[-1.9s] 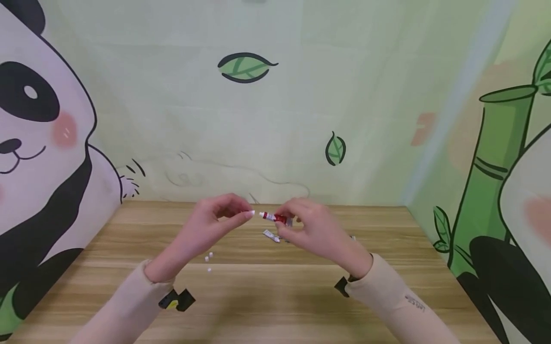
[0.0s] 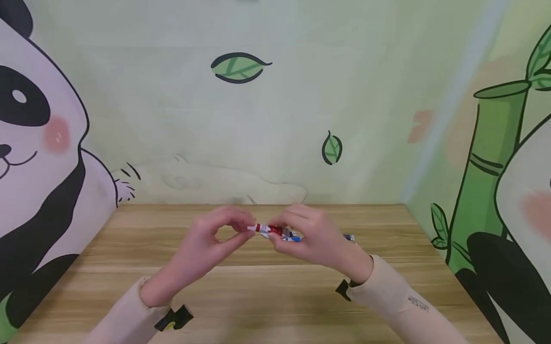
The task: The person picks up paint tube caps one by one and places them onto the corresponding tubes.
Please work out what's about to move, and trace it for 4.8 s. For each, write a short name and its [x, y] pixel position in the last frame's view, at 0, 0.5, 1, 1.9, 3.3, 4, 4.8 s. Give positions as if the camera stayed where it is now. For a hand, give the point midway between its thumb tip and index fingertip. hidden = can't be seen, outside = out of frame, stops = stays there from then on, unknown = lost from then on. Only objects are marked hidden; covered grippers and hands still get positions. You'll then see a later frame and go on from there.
red paint tube: [270, 229] [272, 229] [268, 241] [266, 242] [268, 233] [275, 234] [274, 235]
small white cap: [253, 227] [253, 228] [248, 240] [249, 241] [254, 231] [258, 231] [260, 235]
left hand: [254, 226] [246, 228] [248, 238] [248, 236] [253, 229] [256, 229] [259, 233]
right hand: [267, 228] [269, 227] [265, 236] [263, 238] [266, 231] [271, 233] [271, 233]

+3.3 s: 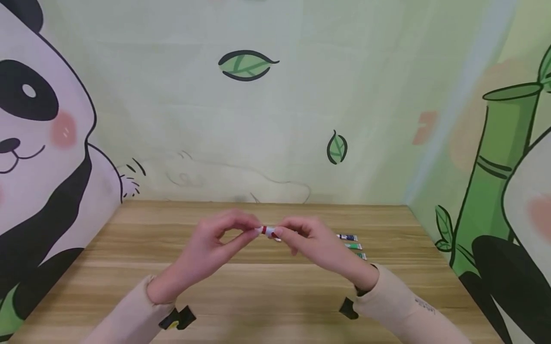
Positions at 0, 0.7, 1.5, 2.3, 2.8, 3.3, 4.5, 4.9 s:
red paint tube: [273, 231] [280, 233] [279, 234] [276, 228] [274, 228] [280, 230] [351, 230] [365, 241]
small white cap: [259, 229] [263, 229] [265, 233] [258, 226] [257, 227] [264, 229] [337, 233] [351, 246]
left hand: [258, 227] [261, 228] [264, 231] [258, 224] [257, 225] [264, 228] [328, 233] [340, 245]
right hand: [271, 230] [275, 231] [276, 232] [275, 226] [277, 229] [283, 227] [347, 220] [359, 229]

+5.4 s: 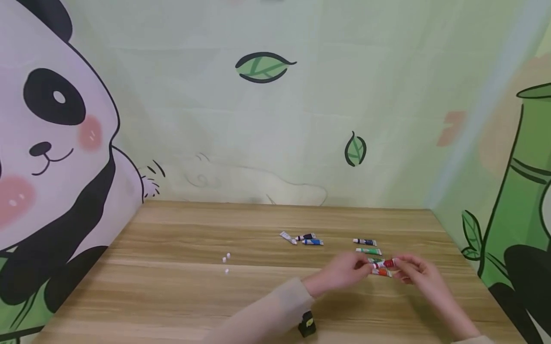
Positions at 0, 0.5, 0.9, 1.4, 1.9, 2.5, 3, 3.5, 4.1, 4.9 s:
red paint tube: [387, 264] [385, 276] [383, 278] [376, 281] [374, 284] [376, 283] [377, 283] [379, 282] [385, 281] [385, 281]
small white cap: [374, 266] [373, 277] [373, 279] [372, 284] [372, 283] stops
left hand: [361, 262] [358, 273] [357, 274] [357, 276] [356, 275] [356, 273] [356, 272] [355, 271] [313, 293] [233, 273]
right hand: [381, 252] [383, 267] [382, 271] [381, 273] [380, 274] [381, 272] [381, 272] [383, 271] [370, 272] [343, 255]

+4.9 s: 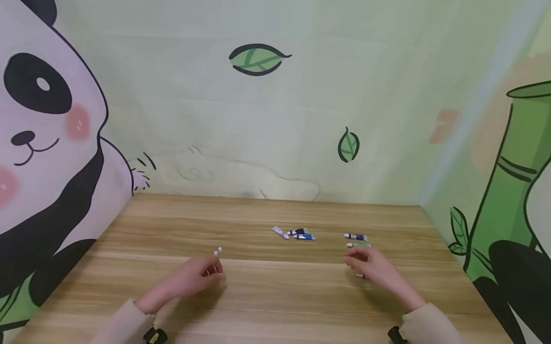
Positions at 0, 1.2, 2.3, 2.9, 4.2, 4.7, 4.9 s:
blue paint tube: [306, 237] [304, 237] [303, 239] [301, 239] [291, 201] [279, 213] [279, 215]
small white cap: hidden [219, 267] [224, 248] [224, 232] [241, 204] [251, 207] [254, 208]
left hand: [225, 268] [223, 262] [227, 243] [228, 229] [244, 205] [252, 207] [254, 208]
right hand: [335, 250] [299, 236] [298, 236] [300, 238] [290, 206] [278, 216] [276, 218]

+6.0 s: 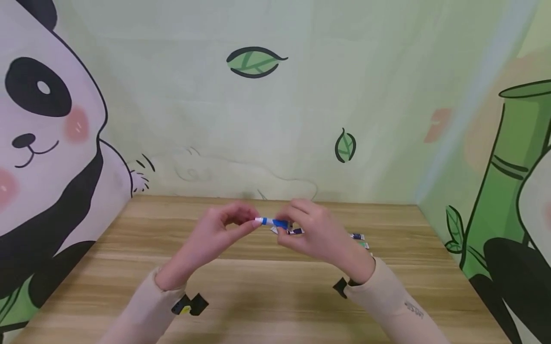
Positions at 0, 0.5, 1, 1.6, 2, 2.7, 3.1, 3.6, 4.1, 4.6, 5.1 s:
blue paint tube: [276, 223] [276, 228] [275, 226] [275, 232] [277, 230] [273, 227] [273, 230] [274, 232] [275, 234] [280, 231] [288, 231]
small white cap: [258, 221] [262, 226] [260, 226] [260, 231] [260, 228] [255, 224] [256, 226] [258, 229] [259, 229] [264, 227] [274, 228]
left hand: [258, 219] [263, 224] [262, 224] [261, 227] [260, 225] [256, 221] [257, 223] [259, 225] [261, 226] [266, 223] [272, 225]
right hand: [276, 223] [276, 225] [276, 221] [276, 229] [277, 226] [281, 226] [278, 232] [279, 235] [280, 236] [284, 228] [290, 225]

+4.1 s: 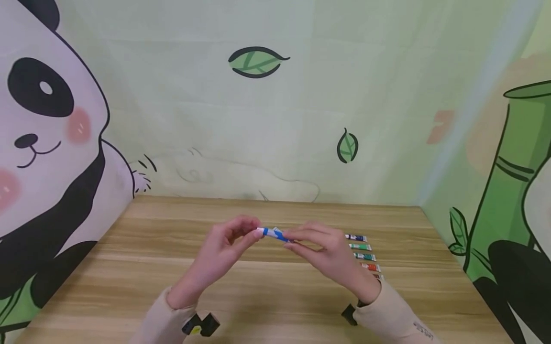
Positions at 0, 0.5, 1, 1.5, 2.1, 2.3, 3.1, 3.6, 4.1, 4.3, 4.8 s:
blue paint tube: [276, 235] [281, 232] [289, 232] [290, 229] [319, 211] [331, 200] [350, 201] [352, 214] [354, 222] [355, 224] [357, 228]
small white cap: [260, 230] [265, 228] [275, 229] [276, 229] [305, 211] [317, 200] [339, 200] [341, 212] [342, 221] [344, 225] [347, 228]
left hand: [262, 227] [267, 224] [273, 226] [276, 225] [302, 206] [312, 199] [333, 197] [334, 209] [334, 218] [335, 222] [337, 224]
right hand: [281, 237] [285, 229] [291, 227] [291, 223] [319, 204] [331, 196] [348, 195] [349, 207] [353, 215] [355, 217] [356, 223]

